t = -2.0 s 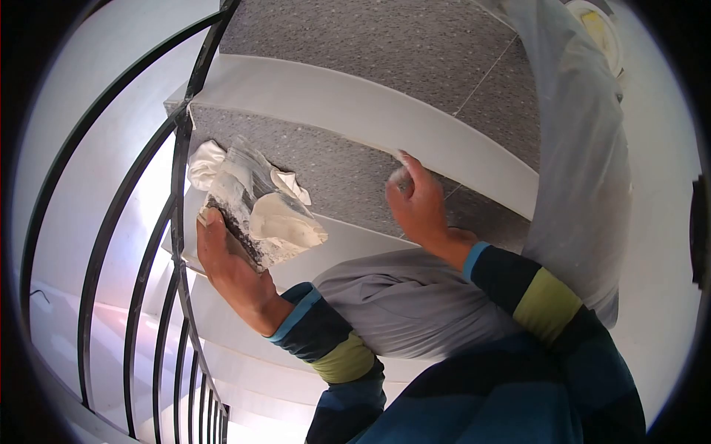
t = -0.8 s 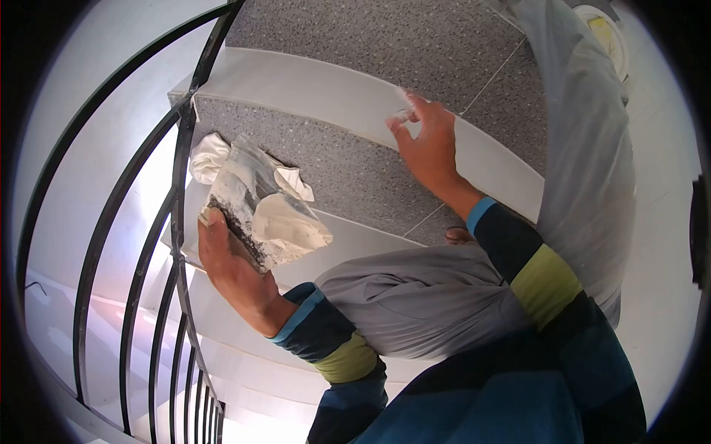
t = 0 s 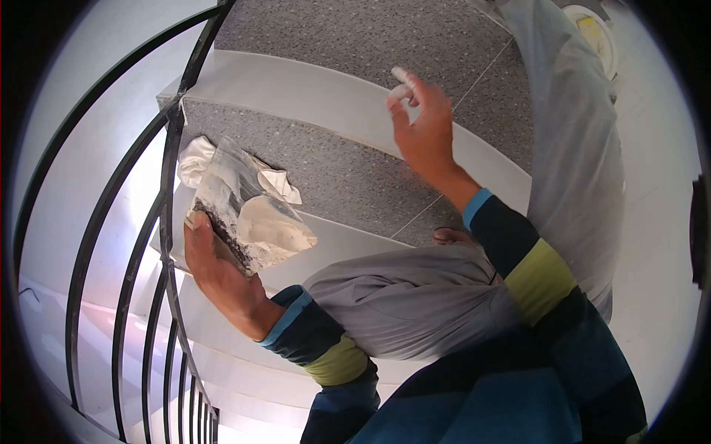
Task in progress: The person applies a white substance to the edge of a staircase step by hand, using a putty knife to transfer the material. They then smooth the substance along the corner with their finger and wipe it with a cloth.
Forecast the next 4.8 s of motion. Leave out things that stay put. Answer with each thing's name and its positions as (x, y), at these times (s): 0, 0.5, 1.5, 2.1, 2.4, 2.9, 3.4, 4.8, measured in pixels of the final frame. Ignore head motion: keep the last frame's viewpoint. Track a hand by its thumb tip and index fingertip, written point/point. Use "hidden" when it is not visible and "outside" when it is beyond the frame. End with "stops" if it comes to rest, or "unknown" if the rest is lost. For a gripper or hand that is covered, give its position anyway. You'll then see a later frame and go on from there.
wide putty knife loaded with white putty: (244, 211) (245, 209) (246, 210) (244, 213) (240, 203) (240, 209) (256, 200) (283, 180)
left hand: (198, 220)/(205, 203) (196, 220)/(198, 206) (198, 216)/(201, 203) (193, 218)/(205, 200) (194, 216)/(202, 194) (194, 221)/(204, 197) (214, 190)/(230, 176) (243, 173)/(258, 162)
right hand: (393, 99)/(397, 70) (421, 85)/(438, 44) (359, 181)/(381, 139) (327, 178)/(341, 123) (335, 200)/(341, 145) (327, 171)/(342, 124) (349, 189)/(340, 143) (406, 117)/(427, 78)

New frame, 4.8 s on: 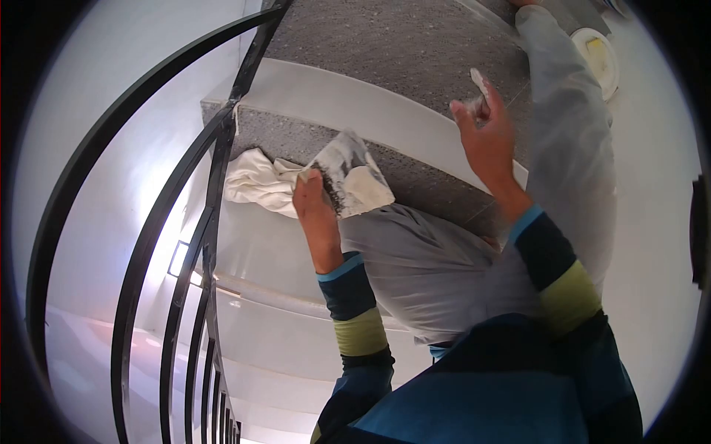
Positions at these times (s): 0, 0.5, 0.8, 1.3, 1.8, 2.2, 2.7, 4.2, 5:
wide putty knife loaded with white putty: (348, 176) (367, 190) (323, 183) (316, 220) (320, 219) (317, 219) (320, 218) (314, 223) (314, 222)
left hand: (309, 169)/(322, 161) (329, 170)/(343, 171) (295, 182)/(306, 169) (288, 225)/(291, 203) stops
right hand: (454, 115)/(465, 83) (430, 207)/(381, 201) (434, 214)/(403, 185) (401, 189)/(404, 146) (382, 189)/(384, 144) (393, 193)/(406, 146) (397, 189)/(411, 143) (391, 195)/(397, 147) (371, 177)/(379, 138)

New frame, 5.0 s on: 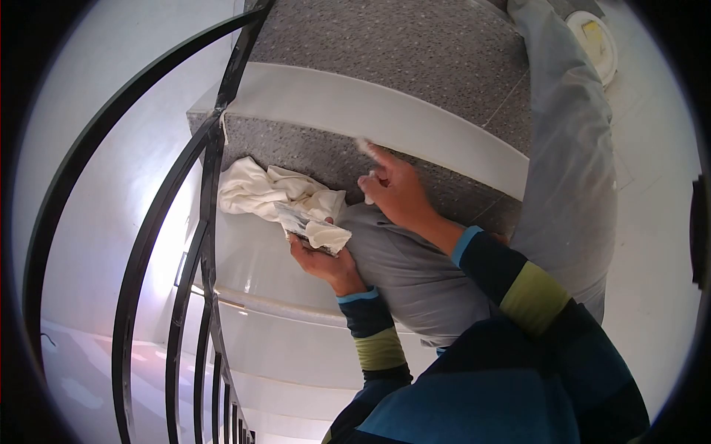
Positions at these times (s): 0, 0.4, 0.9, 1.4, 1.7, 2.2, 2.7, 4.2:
wide putty knife loaded with white putty: (313, 231) (315, 231) (315, 231) (342, 201) (361, 192) (351, 192) (346, 202) (315, 247)
left hand: (287, 236)/(289, 213) (287, 236)/(287, 214) (287, 236)/(289, 215) (307, 192)/(317, 179) (331, 167)/(345, 166) (323, 170)/(337, 166) (316, 180)/(332, 172) (293, 254)/(297, 234)
right hand: (370, 180)/(376, 138) (409, 191)/(425, 145) (407, 189)/(432, 151) (407, 207)/(379, 155) (423, 230)/(368, 192) (435, 234)/(383, 209) (420, 230)/(377, 197) (367, 193)/(371, 141)

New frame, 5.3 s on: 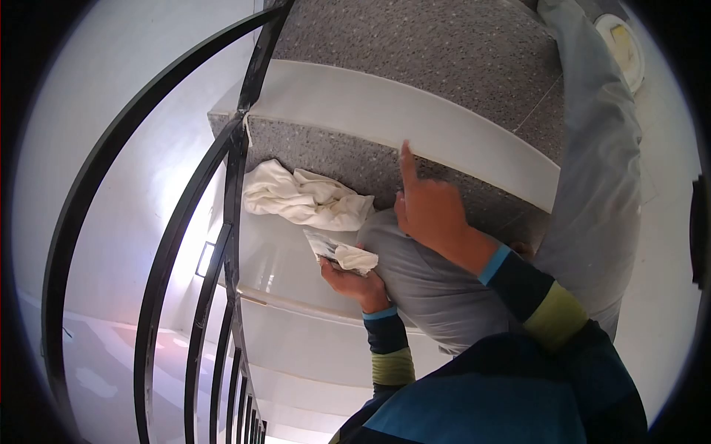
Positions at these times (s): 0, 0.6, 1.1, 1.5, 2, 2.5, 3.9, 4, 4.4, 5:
wide putty knife loaded with white putty: (340, 254) (339, 254) (341, 252) (352, 204) (351, 200) (346, 217) (352, 260) (350, 258) stops
left hand: (318, 260)/(319, 238) (319, 260)/(321, 240) (319, 256)/(322, 237) (315, 189)/(330, 183) (325, 181)/(340, 175) (317, 196)/(336, 187) (322, 264)/(330, 251) (322, 264)/(329, 251) stops
right hand: (414, 193)/(416, 144) (394, 186)/(415, 141) (380, 177)/(373, 130) (418, 242)/(365, 195) (439, 264)/(381, 237) (431, 252)/(375, 218) (368, 176)/(365, 130) (366, 177)/(359, 134) (344, 172)/(337, 124) (352, 176)/(354, 124)

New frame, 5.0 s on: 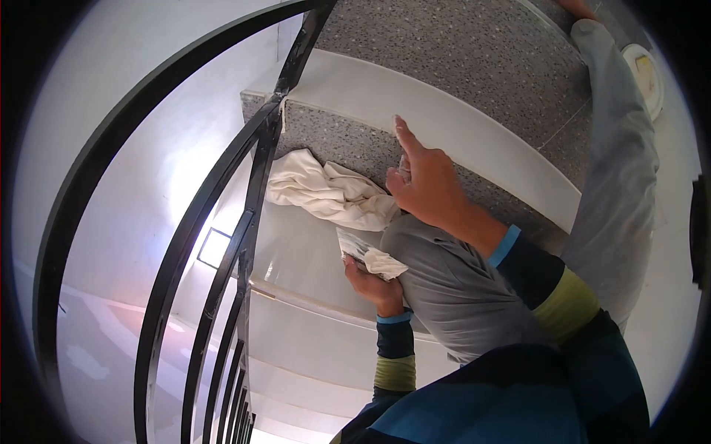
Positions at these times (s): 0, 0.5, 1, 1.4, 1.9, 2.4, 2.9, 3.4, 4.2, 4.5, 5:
wide putty knife loaded with white putty: (369, 256) (367, 257) (367, 256) (366, 257) (365, 257) (364, 259) (365, 261) (365, 261) (365, 261) (364, 260) (352, 234)
left hand: (339, 259)/(353, 250) (339, 260)/(353, 249) (338, 261)/(351, 248) (338, 261)/(350, 248) (339, 261)/(352, 250) (338, 262)/(353, 256) (344, 262)/(354, 250) (341, 262)/(350, 250) (339, 261)/(360, 260) (339, 260)/(359, 259) (317, 227)/(331, 214)
right hand: (393, 176)/(398, 124) (400, 190)/(399, 135) (410, 183)/(419, 130) (417, 184)/(436, 137) (384, 175)/(394, 128) (382, 167)/(392, 115) (370, 168)/(394, 127) (348, 163)/(356, 112) (328, 163)/(335, 116) (330, 170)/(338, 119) (361, 183)/(328, 143)

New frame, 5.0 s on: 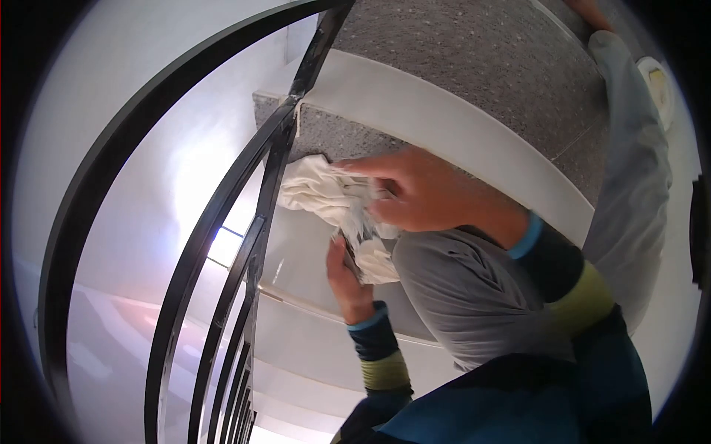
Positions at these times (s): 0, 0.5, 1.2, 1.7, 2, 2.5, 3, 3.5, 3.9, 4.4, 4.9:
wide putty knife loaded with white putty: (367, 244) (359, 195) (343, 201) (329, 244) (393, 279) stops
left hand: (331, 237)/(346, 223) (327, 173)/(342, 168) (314, 183)/(333, 173) (310, 243)/(318, 231) (375, 283)/(366, 272) (366, 280)/(368, 268) (376, 278)/(367, 268) (364, 280)/(369, 265) (365, 281)/(367, 268) (366, 281)/(368, 268) (370, 280)/(366, 267)
right hand: (383, 198)/(348, 154) (443, 246)/(378, 202) (432, 232)/(373, 191) (377, 197)/(360, 144) (347, 161)/(346, 105) (324, 157)/(321, 108) (323, 163)/(319, 117) (349, 169)/(356, 112) (341, 163)/(369, 112) (314, 162)/(324, 109) (307, 161)/(324, 101)

